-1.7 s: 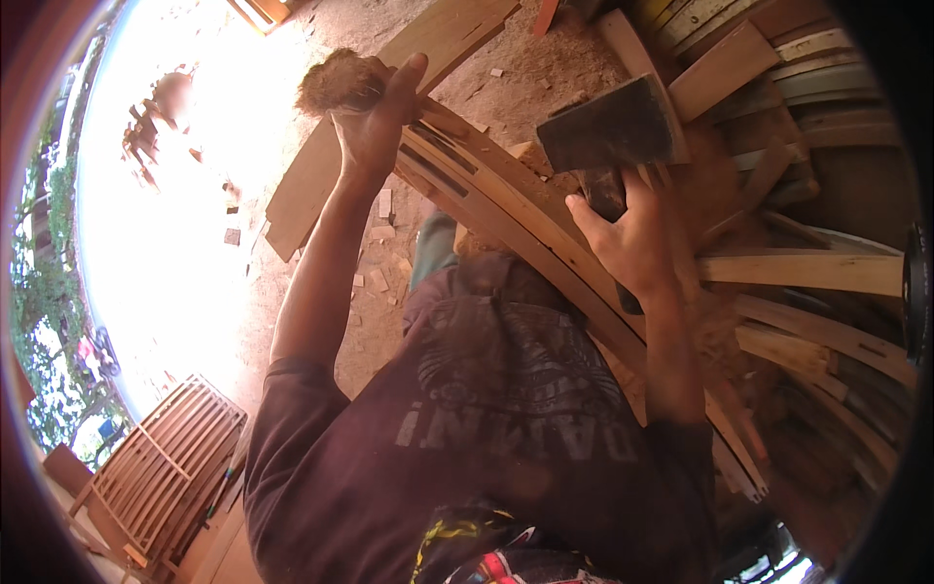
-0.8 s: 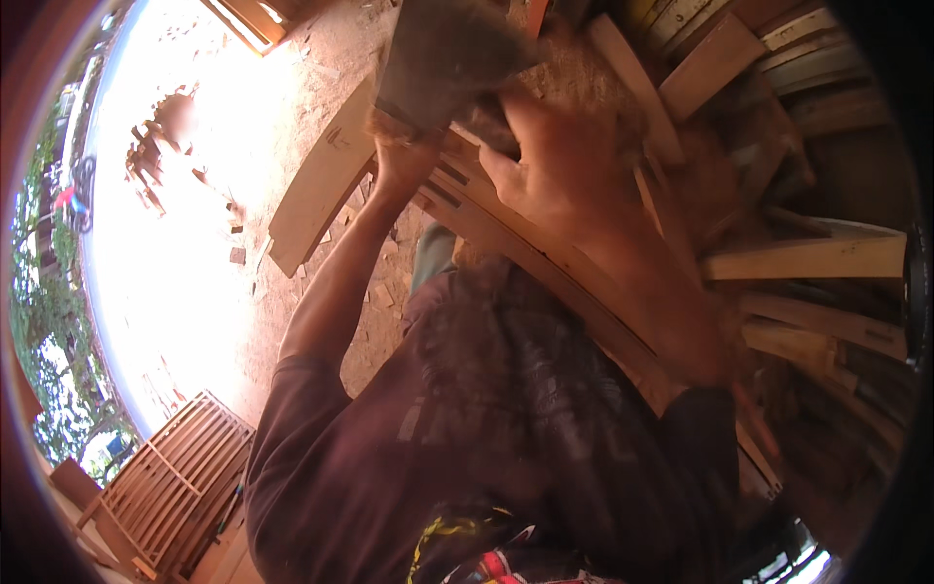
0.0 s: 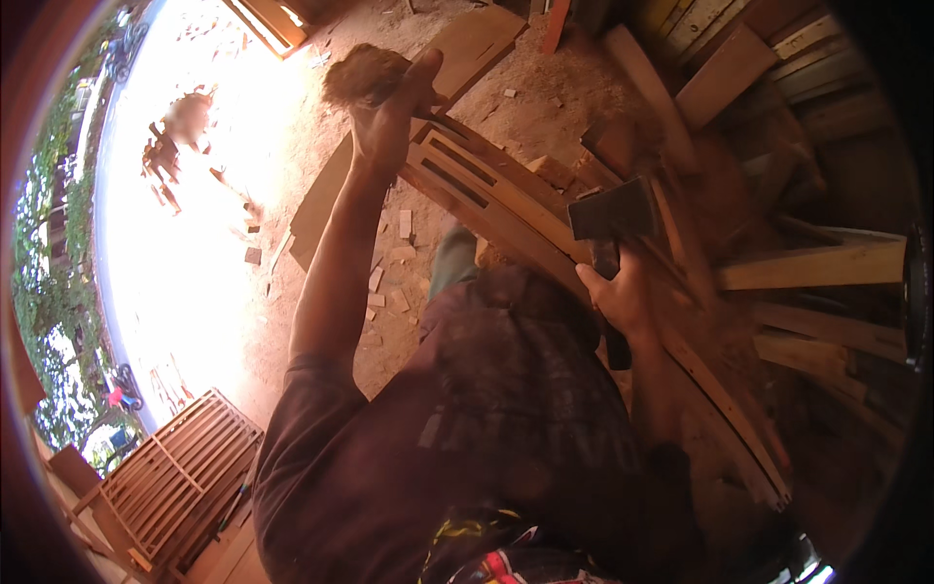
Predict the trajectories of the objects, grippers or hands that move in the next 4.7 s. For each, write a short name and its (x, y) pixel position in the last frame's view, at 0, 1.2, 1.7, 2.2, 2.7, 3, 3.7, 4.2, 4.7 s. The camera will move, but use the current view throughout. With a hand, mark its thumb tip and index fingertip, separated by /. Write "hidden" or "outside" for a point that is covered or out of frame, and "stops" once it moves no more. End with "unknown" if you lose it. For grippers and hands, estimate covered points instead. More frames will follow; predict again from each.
hatchet with dark steel head: (610, 222) (458, 37) (458, 34) (612, 164) (604, 137) (567, 62) (444, 78) (448, 31) (500, 17)
short chisel with frayed wooden head: (376, 88) (420, 112) (416, 109) (388, 71) (433, 92) (437, 107) (429, 137) (453, 125) (466, 145)
left hand: (429, 57)/(418, 87) (467, 108)/(467, 87) (459, 104)/(455, 92) (430, 64)/(417, 90) (487, 91)/(469, 108) (486, 105)/(476, 101) (476, 133)/(479, 113) (486, 125)/(484, 107) (497, 145)/(497, 137)
right hand: (583, 265)/(593, 245) (461, 114)/(478, 67) (443, 111)/(459, 67) (552, 209)/(572, 201) (553, 185)/(575, 162) (511, 131)/(532, 98) (478, 136)/(483, 91) (482, 113)/(487, 66) (472, 124)/(495, 83)

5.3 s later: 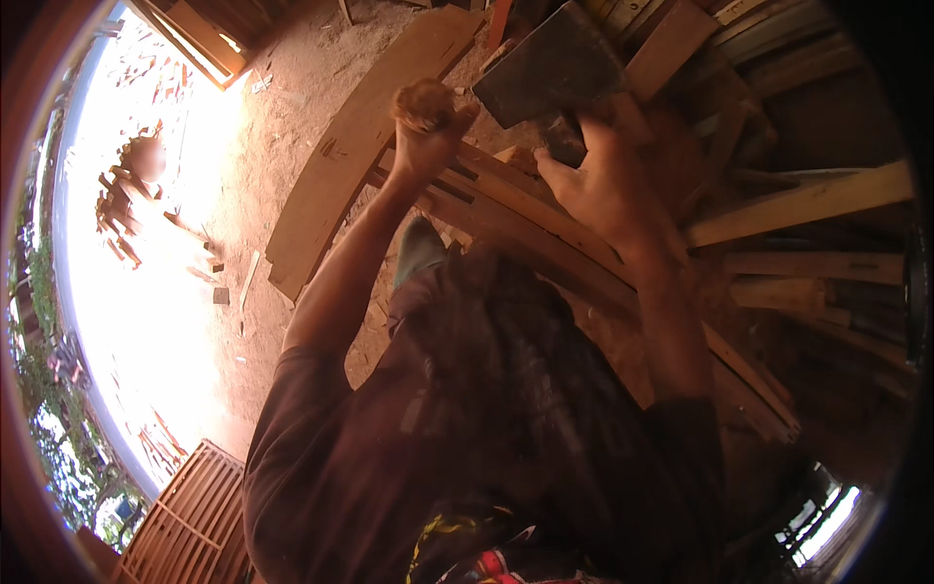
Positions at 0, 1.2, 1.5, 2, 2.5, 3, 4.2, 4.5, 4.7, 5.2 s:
hatchet with dark steel head: (552, 79) (583, 182) (584, 224) (582, 195) (479, 91) (475, 104) (591, 272) stops
short chisel with frayed wooden head: (425, 114) (370, 112) (354, 107) (412, 152) (386, 132) (423, 154) (642, 210) (651, 206) (645, 227) (670, 249)
left hand: (470, 109)/(452, 119) (419, 86)/(410, 112) (411, 80)/(405, 109) (449, 139)/(446, 137) (427, 120)/(422, 125) (478, 146)/(477, 138) (658, 231)/(657, 213) (664, 232)/(660, 208) (655, 245)/(653, 215) (573, 183)/(573, 164)
right hand: (542, 150)/(550, 110) (561, 229)/(569, 209) (559, 265)/(564, 253) (560, 235)/(567, 217) (503, 146)/(503, 116) (516, 168)/(521, 136) (584, 307)/(600, 276) (583, 306)/(602, 278) (659, 267)/(676, 255) (662, 257)/(677, 231)

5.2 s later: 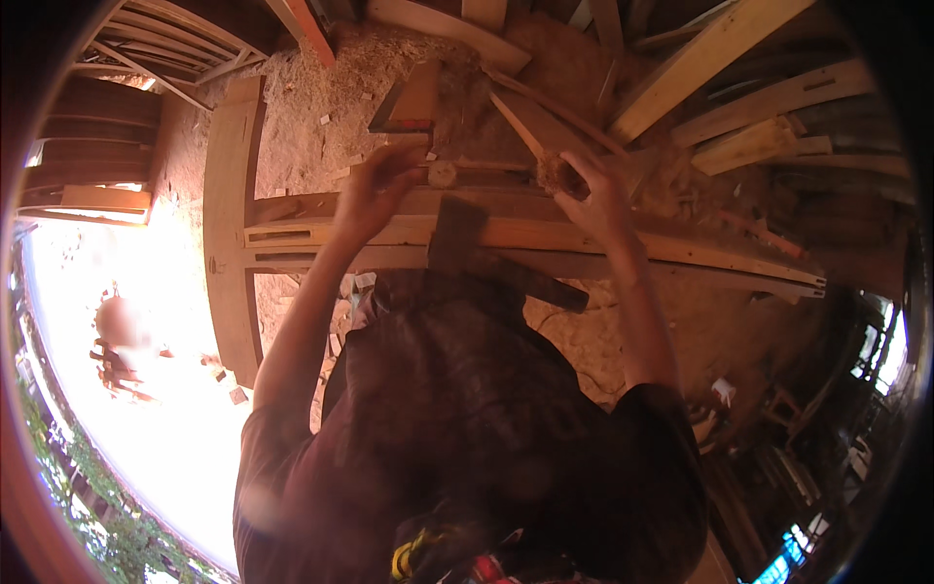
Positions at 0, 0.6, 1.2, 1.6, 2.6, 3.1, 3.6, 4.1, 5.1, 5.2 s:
hatchet with dark steel head: (467, 248) (467, 248) (467, 248) (467, 248) (467, 248) (467, 248) (482, 243) (339, 91) (54, 340) (59, 281)
short chisel with frayed wooden head: (562, 175) (542, 180) hidden hidden hidden hidden hidden hidden hidden hidden
long chisel with round wooden handle: hidden hidden hidden (457, 148) (412, 223) (204, 170) (161, 241) (227, 212) (256, 199) (261, 197)
left hand: (412, 173)/(407, 151) (317, 228)/(316, 216) (262, 281)/(265, 273) (240, 324)/(243, 317) (406, 282)/(383, 210) (202, 136)/(218, 109) (167, 200)/(181, 227) (243, 179)/(252, 207) (274, 176)/(277, 188) (279, 173)/(282, 188)
right hand: (555, 189)/(560, 151) (545, 195)/(550, 172) (356, 202)/(342, 188) (456, 173)/(468, 143) (475, 271)/(465, 249) (503, 279)/(515, 225) (494, 287)/(503, 261) (361, 147)/(372, 153) (107, 272)/(124, 226) (142, 244)/(158, 202)

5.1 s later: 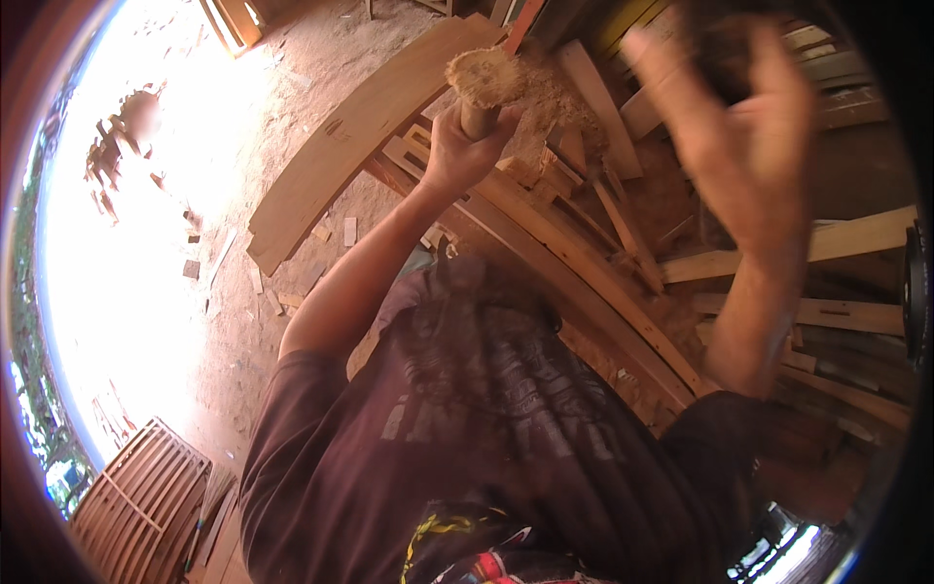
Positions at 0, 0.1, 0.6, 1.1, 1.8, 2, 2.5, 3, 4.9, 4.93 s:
hatchet with dark steel head: (722, 51) (721, 52) (602, 282) stops
long chisel with round wooden handle: (479, 114) (484, 116) (482, 121) (486, 125) (546, 208) (540, 227) (565, 220) (546, 228) (510, 184) (512, 195)
left hand: (517, 114)/(501, 123) (521, 116)/(504, 127) (535, 131)/(523, 114) (542, 139)/(536, 116) (557, 247)/(553, 220) (570, 268)/(570, 245) (433, 179)/(438, 148) (437, 168)/(443, 164) (320, 16)/(305, 1) (312, 22)/(291, 6)
right hand: (598, 36)/(629, 49) (584, 59)/(623, 67) (594, 316)/(606, 296) (488, 49)/(502, 31) (538, 213)/(555, 208) (572, 253)/(591, 248) (615, 264)/(618, 223) (561, 249)/(576, 232) (523, 186)/(544, 195) (528, 198)/(549, 204)

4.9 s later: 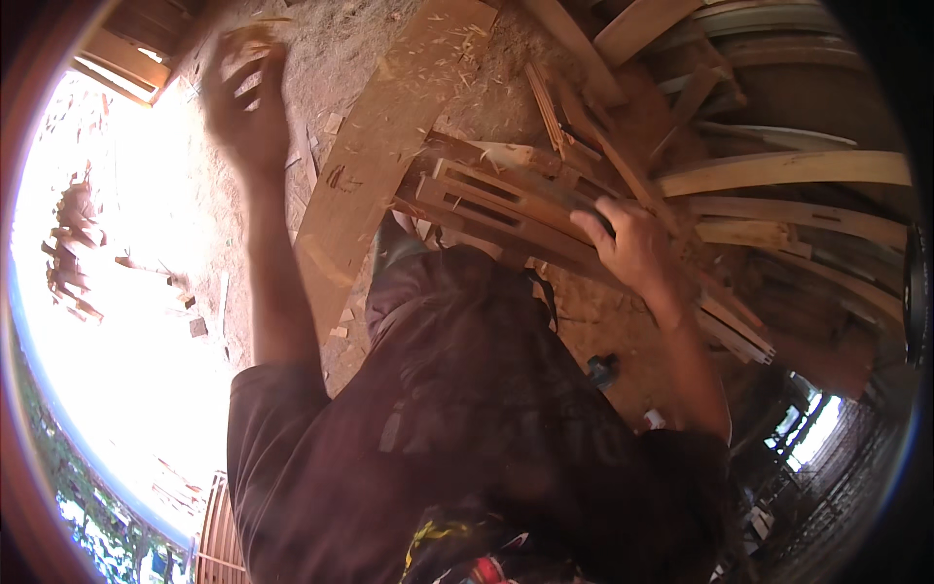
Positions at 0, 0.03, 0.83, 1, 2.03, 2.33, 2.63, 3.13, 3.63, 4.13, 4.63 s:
long chisel with round wooden handle: (562, 199) (563, 206) (622, 243) (586, 246) (577, 237) (575, 222) (623, 260) (578, 231) (587, 247) (568, 234) (565, 231)
left hand: (280, 48)/(245, 33) (270, 60)/(227, 46) (612, 267)/(618, 242) (587, 260)/(589, 240) (581, 256)/(575, 231) (586, 247)/(589, 225) (618, 271)/(621, 253) (579, 253)/(570, 225) (580, 260)/(583, 242) (574, 249)/(567, 230) (579, 251)/(571, 229)
right hand: (581, 207)/(594, 202) (585, 215)/(597, 208) (641, 259)/(646, 231) (617, 256)/(621, 241) (591, 257)/(605, 231) (631, 261)/(639, 236) (652, 278)/(655, 254) (603, 242)/(611, 225) (626, 265)/(633, 250) (607, 251)/(613, 241) (603, 248)/(612, 239)

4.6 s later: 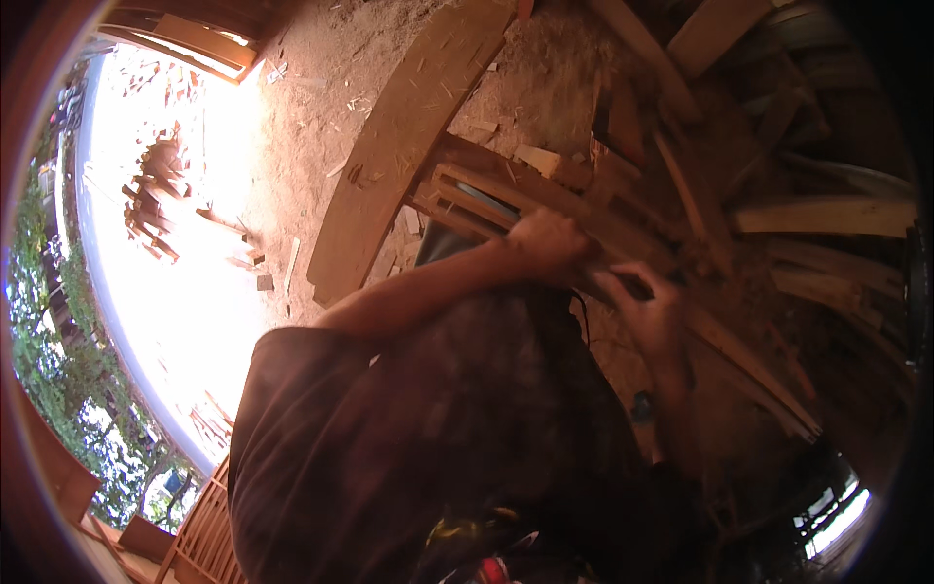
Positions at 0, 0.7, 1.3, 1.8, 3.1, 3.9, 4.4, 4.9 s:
long chisel with round wooden handle: (569, 253) (605, 287) (577, 242) (602, 296) (556, 252) (566, 247) (568, 247) (627, 312)
left hand: (588, 277)/(586, 252) (597, 296)/(617, 275) (584, 269)/(579, 242) (602, 300)/(615, 281) (592, 282)/(604, 240) (575, 266)/(584, 245) (568, 256)/(577, 237) (624, 326)/(638, 308)
right hand: (601, 277)/(616, 269) (631, 328)/(640, 299) (602, 265)/(615, 249) (626, 333)/(635, 312) (550, 264)/(543, 252) (607, 316)/(620, 268) (600, 289)/(607, 250) (661, 376)/(668, 331)

